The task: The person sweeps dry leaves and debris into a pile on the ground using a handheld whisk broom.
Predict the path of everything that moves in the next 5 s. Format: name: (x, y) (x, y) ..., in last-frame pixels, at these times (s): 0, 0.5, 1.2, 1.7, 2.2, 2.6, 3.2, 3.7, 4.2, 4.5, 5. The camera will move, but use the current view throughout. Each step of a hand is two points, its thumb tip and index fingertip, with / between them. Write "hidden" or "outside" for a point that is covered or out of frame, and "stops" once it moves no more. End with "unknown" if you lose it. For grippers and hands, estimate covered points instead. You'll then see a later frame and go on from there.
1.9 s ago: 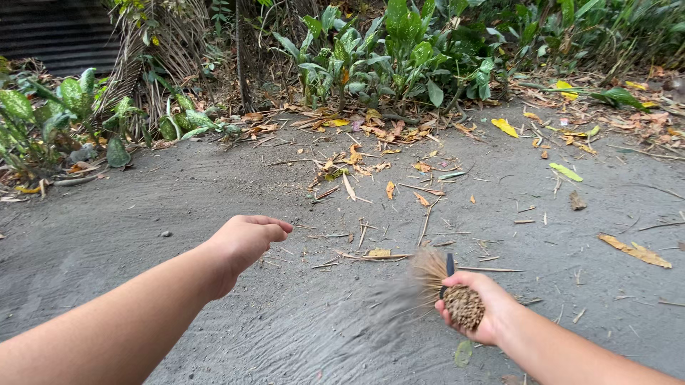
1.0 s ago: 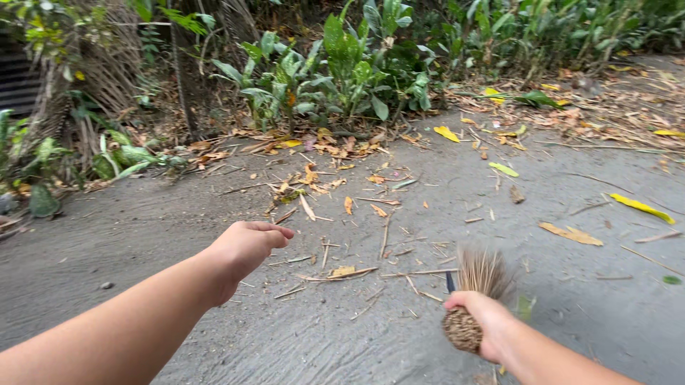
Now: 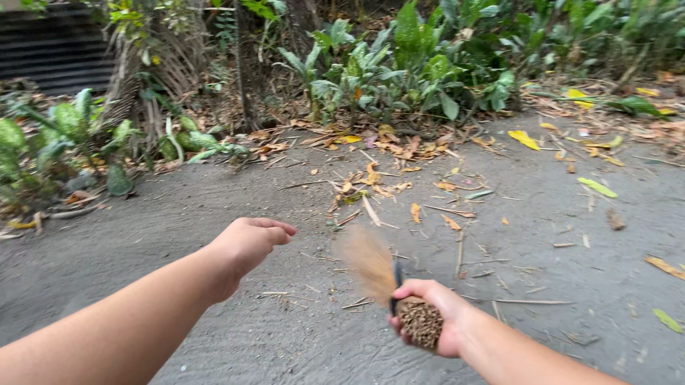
stick whisk broom with black band: (394, 294) (370, 313) (266, 293) (347, 254) (324, 250) (285, 287) (344, 221) (302, 232) (434, 194) (329, 190) (351, 208)
dry leaves and twigs: (391, 203) (376, 203) (360, 199) (304, 185) (349, 183) (365, 188) (351, 176) (361, 164) (354, 175) (358, 156) (379, 160)
left hand: (284, 242)/(298, 235) (238, 250)/(252, 245) (203, 248)/(220, 243) (159, 249)/(173, 241) (229, 210)/(241, 208) (219, 207)/(232, 204) (225, 189)/(238, 189) (246, 169)/(257, 170) (263, 165)/(271, 167) (267, 155)/(275, 156) (266, 145)/(274, 148)
right hand: (397, 294)/(398, 306) (398, 295)/(397, 309) (278, 282)/(272, 301) (358, 240)/(359, 250) (329, 246)/(327, 256) (299, 267)/(296, 282) (330, 214)/(332, 222) (308, 224)/(308, 235) (405, 192)/(406, 195) (328, 187)/(323, 196) (364, 196)/(364, 204)

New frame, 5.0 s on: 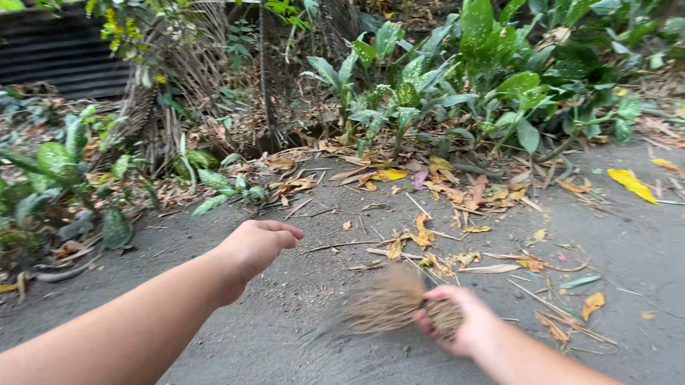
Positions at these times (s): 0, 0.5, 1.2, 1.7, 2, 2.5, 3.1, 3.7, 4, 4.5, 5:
stick whisk broom with black band: (409, 309) (423, 267) (444, 270) (421, 241) (336, 254) (444, 250) (336, 237) (453, 214) (353, 199) (391, 197) (326, 176)
dry leaves and twigs: (460, 251) (464, 237) (481, 224) (499, 224) (493, 213) (490, 214) (488, 202) (493, 203) (465, 187) (471, 182) (451, 159)
left hand: (295, 242)/(305, 238) (312, 224)/(320, 220) (316, 214)/(323, 213) (317, 204)/(325, 203) (309, 194)/(315, 196) (305, 186)/(313, 187) (307, 177)/(314, 178) (304, 165)/(312, 166) (305, 152)/(312, 154) (290, 137)/(296, 140) (292, 130)/(299, 133)
right hand: (429, 294)/(426, 303) (416, 258)/(415, 267) (469, 256)/(464, 269) (412, 236)/(405, 244) (346, 243)/(337, 260) (447, 235)/(450, 240) (345, 231)/(338, 245) (422, 211)/(424, 214) (360, 194)/(355, 205) (395, 189)/(395, 197) (336, 172)/(329, 182)

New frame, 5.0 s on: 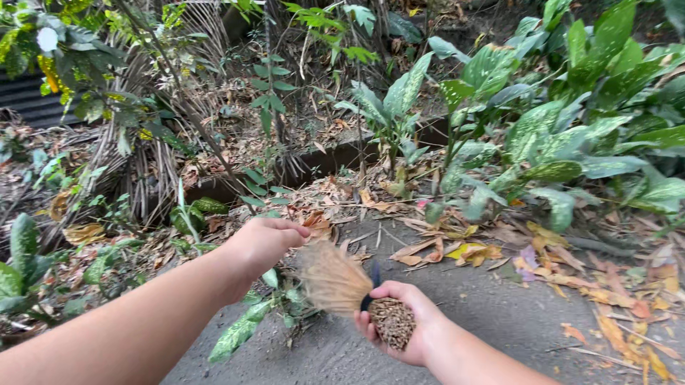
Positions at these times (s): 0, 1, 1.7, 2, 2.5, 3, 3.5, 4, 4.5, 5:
stick whisk broom with black band: (360, 298) (400, 296) (464, 319) (579, 316) (473, 303) (500, 289) (549, 267) (552, 272) (536, 291) (572, 317)
dry leaves and twigs: (594, 294) (606, 285) (651, 315) (657, 346) (665, 344) (670, 321) outside outside outside outside
left hand: (303, 241)/(313, 238) (319, 231)/(325, 231) (394, 243)/(400, 242) (407, 247)/(411, 244) (413, 242)/(417, 239) (405, 231)/(408, 232) (441, 212)/(444, 213) (437, 203)/(441, 207) (452, 210)/(457, 212) (493, 227)/(493, 229)
right hand: (376, 294)/(365, 307) (401, 288)/(402, 297) (476, 307)/(470, 317) (550, 305)/(548, 310) (489, 278)/(475, 294) (526, 274)/(515, 282) (548, 259)/(536, 263) (615, 260)/(600, 262) (545, 274)/(528, 284) (604, 302)/(588, 316)

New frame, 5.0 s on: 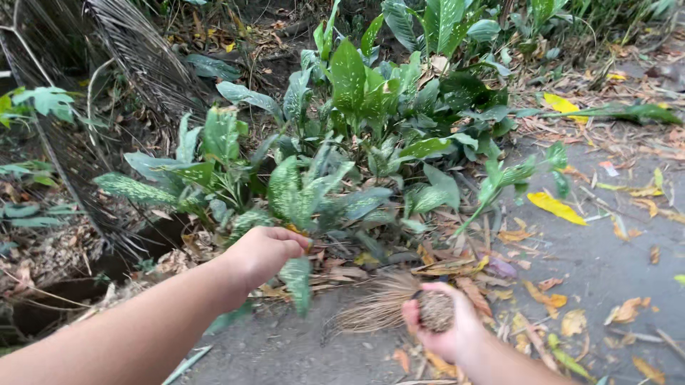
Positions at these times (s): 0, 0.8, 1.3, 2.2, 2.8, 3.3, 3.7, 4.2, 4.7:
stick whisk broom with black band: (404, 306) (444, 284) (486, 327) outside outside outside (664, 355) outside (551, 310)
dry leaves and twigs: (508, 310) (578, 308) (579, 328) (632, 351) outside (677, 324) outside outside outside
left hand: (300, 251)/(309, 249) (364, 249)/(369, 244) (319, 278)/(329, 271) (326, 314)/(338, 306) (436, 326)/(439, 313) (463, 320)/(463, 306) (480, 305)/(480, 295) (488, 287)/(486, 280) (430, 259)/(434, 255)
right hand: (423, 285)/(416, 301) (466, 247)/(449, 265) (500, 282)/(494, 297) (496, 362)/outside (577, 382)/outside (664, 370)/outside (635, 364)/(636, 369) (660, 366)/outside (564, 292)/(548, 305)

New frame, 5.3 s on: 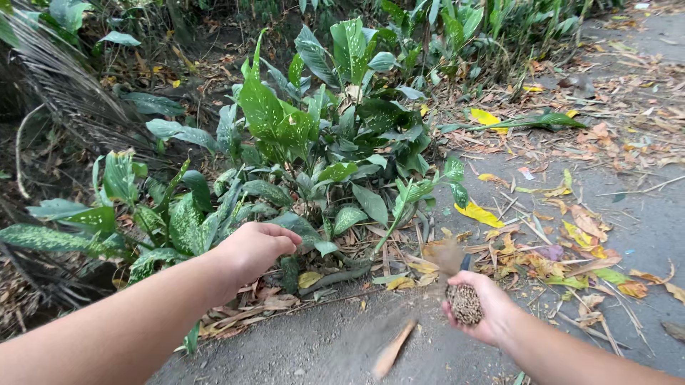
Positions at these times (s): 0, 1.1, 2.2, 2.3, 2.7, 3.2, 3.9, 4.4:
stick whisk broom with black band: (456, 282) (506, 252) (509, 302) (490, 307) (525, 311) (629, 290) outside outside
dry leaves and twigs: (546, 257) (583, 262) (591, 284) (593, 276) (566, 264) (594, 301) (579, 287) (594, 309)
left hand: (291, 250)/(301, 247) (385, 265)/(388, 263) (402, 234)/(408, 234) (404, 231)/(410, 232) (420, 227)/(424, 230) (465, 242)/(467, 243) (500, 260)/(505, 261) (556, 280)/(562, 284)
right hand: (450, 281)/(451, 289) (506, 251)/(503, 257) (514, 293)/(508, 311) (517, 285)/(505, 313) (564, 283)/(556, 299) (653, 277)/(640, 294) outside outside

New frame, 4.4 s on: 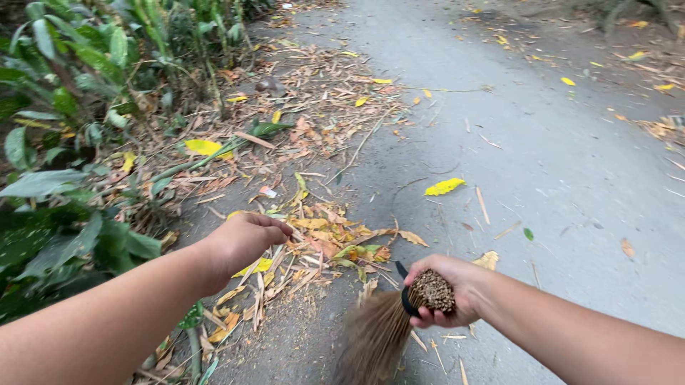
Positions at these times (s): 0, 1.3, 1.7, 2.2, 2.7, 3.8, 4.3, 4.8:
stick whisk broom with black band: (398, 313) (334, 318) outside outside outside outside outside outside
dry leaves and twigs: (326, 241) (237, 253) (280, 295) (306, 320) (313, 364) (326, 384) (306, 324) (273, 286)
left hand: (284, 239)/(294, 237) (310, 230)/(324, 233) (383, 306)/(399, 313) (419, 351)/(433, 361) (443, 368)/(458, 376) outside (453, 372)/(471, 381) (409, 333)/(425, 343)
right hand: (408, 283)/(416, 295) (351, 345)/(350, 351) outside outside outside outside outside outside

